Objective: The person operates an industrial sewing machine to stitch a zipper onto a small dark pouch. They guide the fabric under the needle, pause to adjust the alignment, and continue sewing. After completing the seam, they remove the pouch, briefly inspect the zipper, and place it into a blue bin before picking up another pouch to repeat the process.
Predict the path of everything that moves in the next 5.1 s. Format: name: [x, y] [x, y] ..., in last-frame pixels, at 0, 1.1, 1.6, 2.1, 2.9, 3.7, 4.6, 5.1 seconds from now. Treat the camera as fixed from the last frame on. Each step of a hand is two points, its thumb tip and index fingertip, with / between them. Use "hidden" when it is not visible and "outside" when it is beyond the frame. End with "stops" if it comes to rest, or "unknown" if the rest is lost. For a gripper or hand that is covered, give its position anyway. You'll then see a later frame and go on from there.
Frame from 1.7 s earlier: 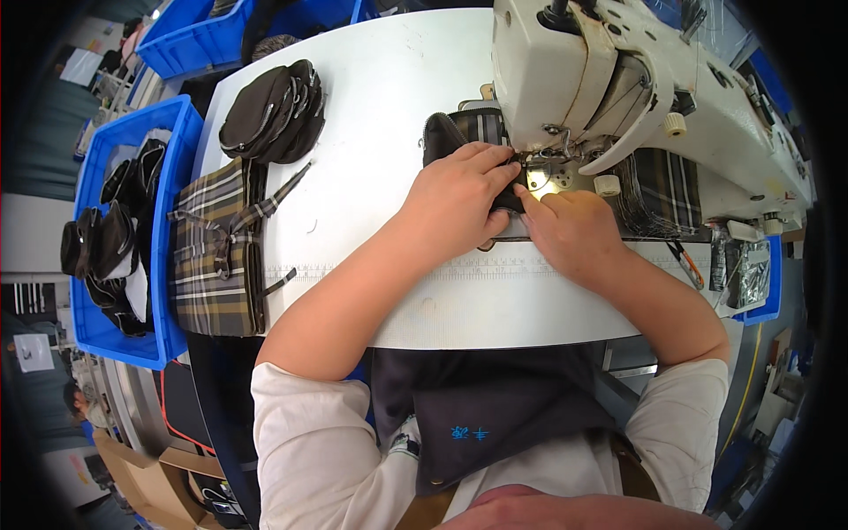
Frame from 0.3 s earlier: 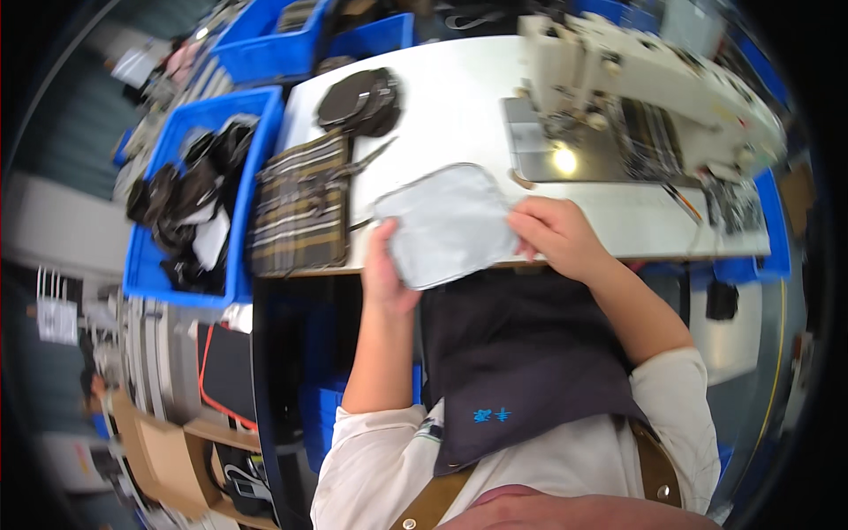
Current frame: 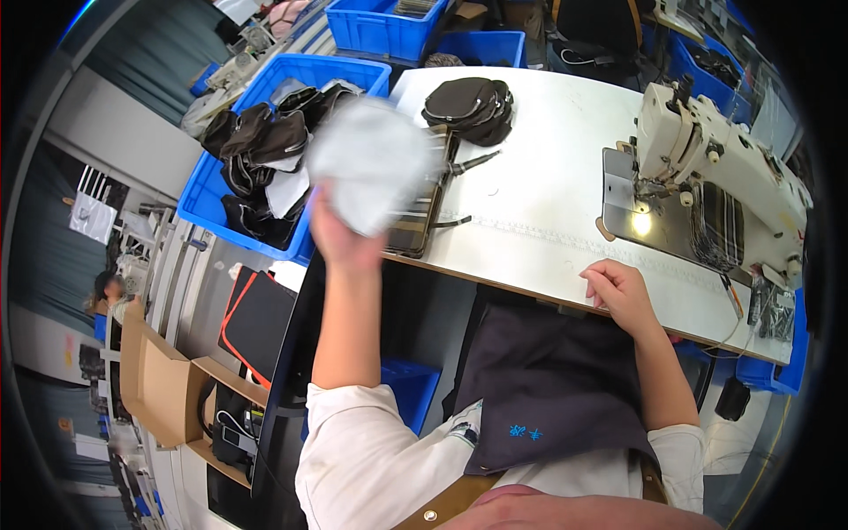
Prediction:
pouch with white lining: [371, 162] [254, 200] stops
dark zippered pouch: [457, 101] [437, 98] [431, 63] [537, 203] [592, 278] [577, 321] [601, 306] [582, 302]
plaid fabric panel: hidden [721, 219] [710, 217] [627, 262] [648, 254] stops
left hand: [320, 177]/[349, 148] [417, 107]/[393, 109] [390, 54]/[386, 59] [491, 141]/[497, 145] [546, 255]/[548, 252] [566, 278]/[559, 298] [544, 309]/[545, 310] [559, 262]/[562, 273]
right hand: [588, 274]/[583, 282] [709, 244]/[709, 241] [713, 216]/[713, 215] [610, 282]/[611, 264] [632, 252]/[618, 257] [588, 286]/[587, 303] [636, 248]/[622, 272] [603, 261]/[579, 278]

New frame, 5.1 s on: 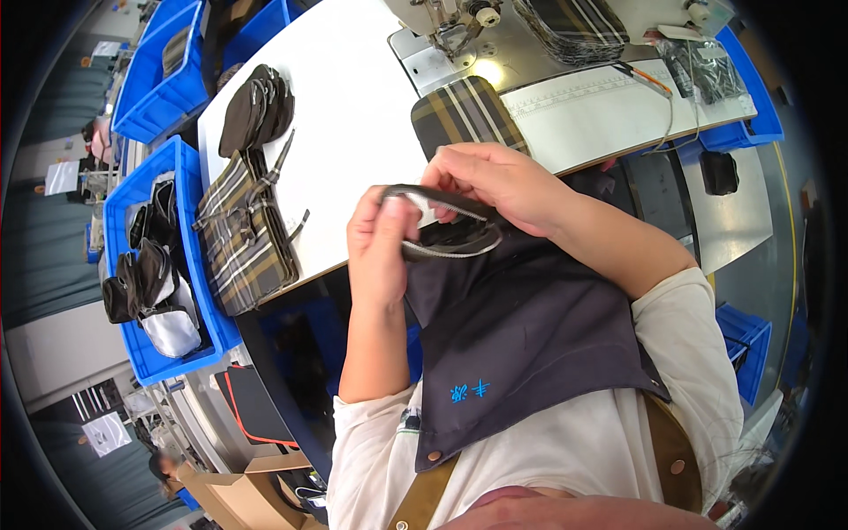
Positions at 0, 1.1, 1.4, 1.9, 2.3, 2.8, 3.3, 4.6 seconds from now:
dark zippered pouch: [444, 223] [427, 214] [381, 204] [428, 135] [433, 142] [432, 149] stops
plaid fabric panel: [466, 126] [466, 126] [460, 126] [481, 102] [488, 89] [483, 84] [483, 117] [479, 110]
left hand: [394, 198]/[409, 203] [371, 170]/[380, 175] [332, 145]/[341, 152] [425, 84]/[421, 91] [441, 96]/[432, 94] [440, 104]/[428, 100] [438, 106]/[432, 99] [439, 100]/[433, 92]
right hand: [438, 161]/[430, 194] [492, 178]/[500, 184] [501, 132]/[478, 103] [479, 134]/[456, 106] [498, 127]/[495, 115] [489, 128]/[472, 112] [497, 151]/[475, 132] [494, 149]/[469, 126]

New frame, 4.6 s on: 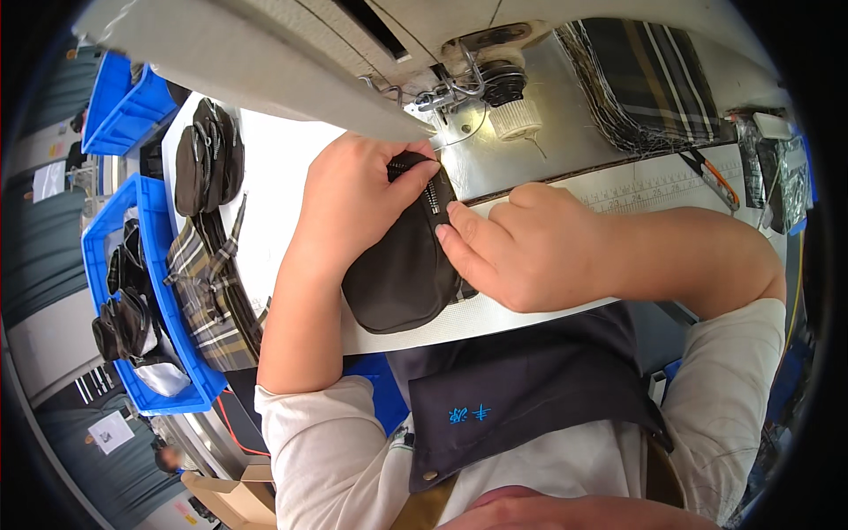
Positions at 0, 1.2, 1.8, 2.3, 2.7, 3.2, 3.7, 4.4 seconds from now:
dark zippered pouch: [401, 258] [406, 252] [404, 240] [400, 184] [391, 165] [392, 157] [385, 143] [385, 139]
plaid fabric panel: [464, 286] [461, 289] [466, 274] [464, 204] [464, 202] [461, 201] [450, 184] [449, 186]
left hand: [423, 169]/[417, 154] [423, 158]/[411, 146] [420, 145]/[407, 128] [405, 96]/[400, 71] [438, 208]/[442, 153] [434, 204]/[449, 153] [432, 183]/[442, 141] [436, 179]/[443, 146]
right hand: [490, 257]/[459, 227] [492, 275]/[488, 252] [491, 256]/[473, 217] [497, 187]/[499, 181] [482, 189]/[489, 172] [507, 210]/[489, 183] [494, 200]/[482, 173] [495, 197]/[470, 171]

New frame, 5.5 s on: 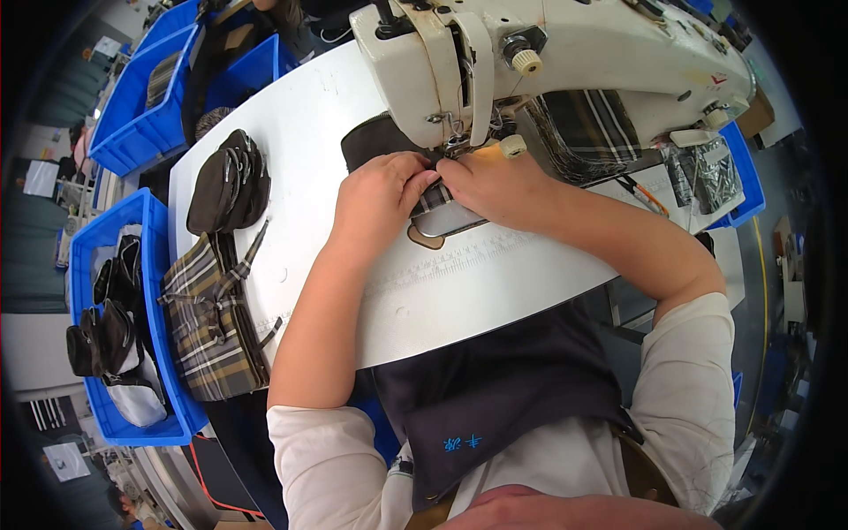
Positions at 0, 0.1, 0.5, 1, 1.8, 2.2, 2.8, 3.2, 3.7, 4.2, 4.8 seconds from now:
dark zippered pouch: [387, 150] [390, 145] [389, 146] [384, 151] [380, 154] [384, 164] [408, 192] [390, 183] [385, 173] stops
plaid fabric panel: [432, 197] [434, 197] [446, 185] [443, 192] [431, 199] [437, 198] [427, 210] [437, 207] hidden hidden hidden
left hand: [434, 182]/[421, 168] [431, 185]/[422, 163] [424, 180]/[432, 157] [427, 185]/[430, 163] [433, 184]/[433, 171] [429, 187]/[431, 170] [425, 199]/[434, 183] [435, 195]/[445, 179] [427, 187]/[435, 173] [424, 183]/[430, 170] [431, 181]/[437, 168]
right hand: [450, 185]/[458, 176] [449, 183]/[456, 174] [456, 170]/[464, 165] [452, 181]/[456, 172] [463, 181]/[456, 171] [475, 193]/[459, 180] [483, 230]/[449, 208] [481, 227]/[451, 207] [475, 216]/[458, 195] stops

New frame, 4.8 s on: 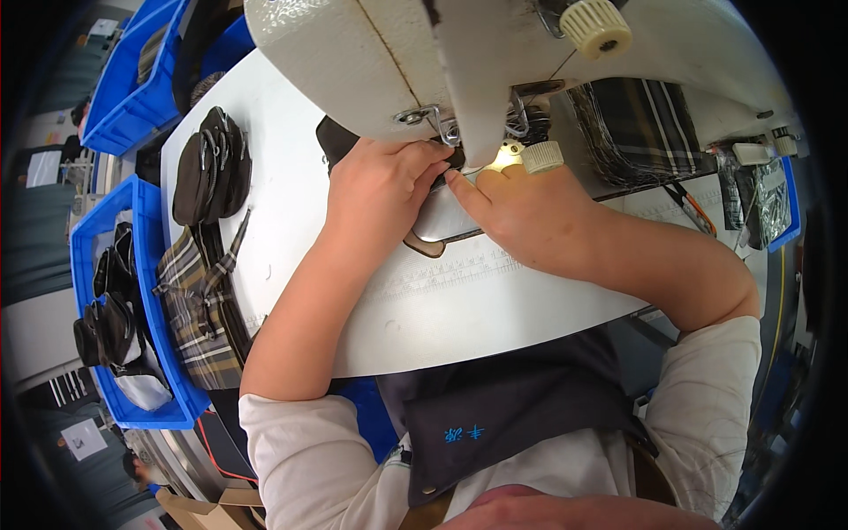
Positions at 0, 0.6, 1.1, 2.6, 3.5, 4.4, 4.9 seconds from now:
dark zippered pouch: [378, 152] [378, 159] [366, 160] [368, 162] [375, 171] stops
left hand: [435, 163]/[443, 147] [416, 198]/[420, 162] [427, 186]/[444, 165] [415, 165]/[443, 150] [436, 205]/[438, 155] [436, 201]/[458, 167] [444, 207]/[456, 167]
right hand: [487, 207]/[464, 178] [492, 194]/[466, 172] [487, 200]/[469, 188] [485, 217]/[476, 190] [496, 211]/[472, 182] [493, 227]/[463, 212] [494, 230]/[479, 215]

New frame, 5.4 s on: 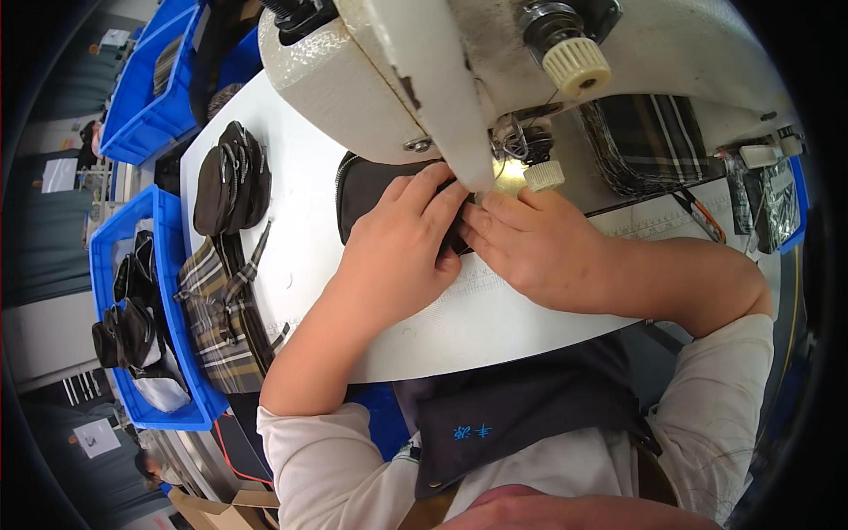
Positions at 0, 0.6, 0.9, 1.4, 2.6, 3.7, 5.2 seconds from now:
dark zippered pouch: [391, 199] [389, 207] [391, 211] [388, 197] [397, 182] [399, 185] [395, 190]
left hand: [445, 239]/[467, 182] [446, 230]/[470, 196] [453, 232]/[476, 196] [455, 225]/[471, 184] [447, 192]/[449, 160] [454, 206]/[457, 189] [445, 216]/[467, 187]
right hand: [498, 254]/[484, 233] [511, 260]/[503, 242] [514, 265]/[508, 246] [505, 248]/[500, 229] [485, 181]/[486, 173] [503, 251]/[477, 223] [500, 251]/[492, 226]

